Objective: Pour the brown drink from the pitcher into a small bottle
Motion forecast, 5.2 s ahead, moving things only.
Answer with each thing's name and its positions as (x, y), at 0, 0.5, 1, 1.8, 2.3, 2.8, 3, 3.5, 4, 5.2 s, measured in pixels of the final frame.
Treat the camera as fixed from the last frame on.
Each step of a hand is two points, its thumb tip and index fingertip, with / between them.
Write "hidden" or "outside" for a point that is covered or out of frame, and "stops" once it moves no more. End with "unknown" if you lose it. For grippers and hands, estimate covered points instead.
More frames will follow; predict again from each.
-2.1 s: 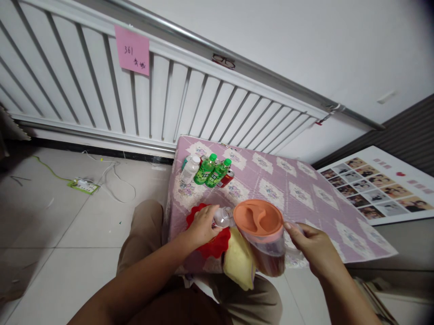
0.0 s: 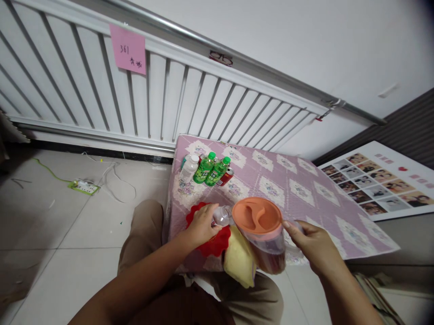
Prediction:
right hand: (281, 220)/(299, 238) (279, 219)/(297, 238) (279, 219)/(294, 237) (278, 220)/(290, 236) (278, 219)/(293, 238) stops

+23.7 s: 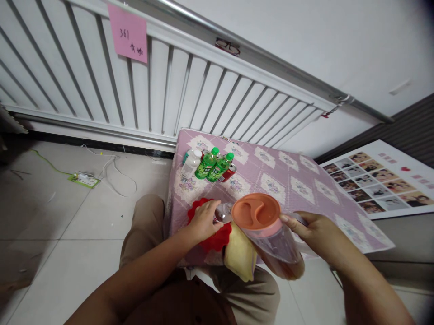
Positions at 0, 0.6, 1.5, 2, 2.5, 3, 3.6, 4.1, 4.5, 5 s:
right hand: (275, 215)/(289, 233) (275, 214)/(288, 233) (275, 214)/(292, 233) (275, 213)/(293, 232) (275, 214)/(293, 233) (274, 214)/(292, 232) (278, 218)/(287, 234) (286, 228)/(290, 245) (289, 234)/(292, 250) (303, 239)/(303, 256)

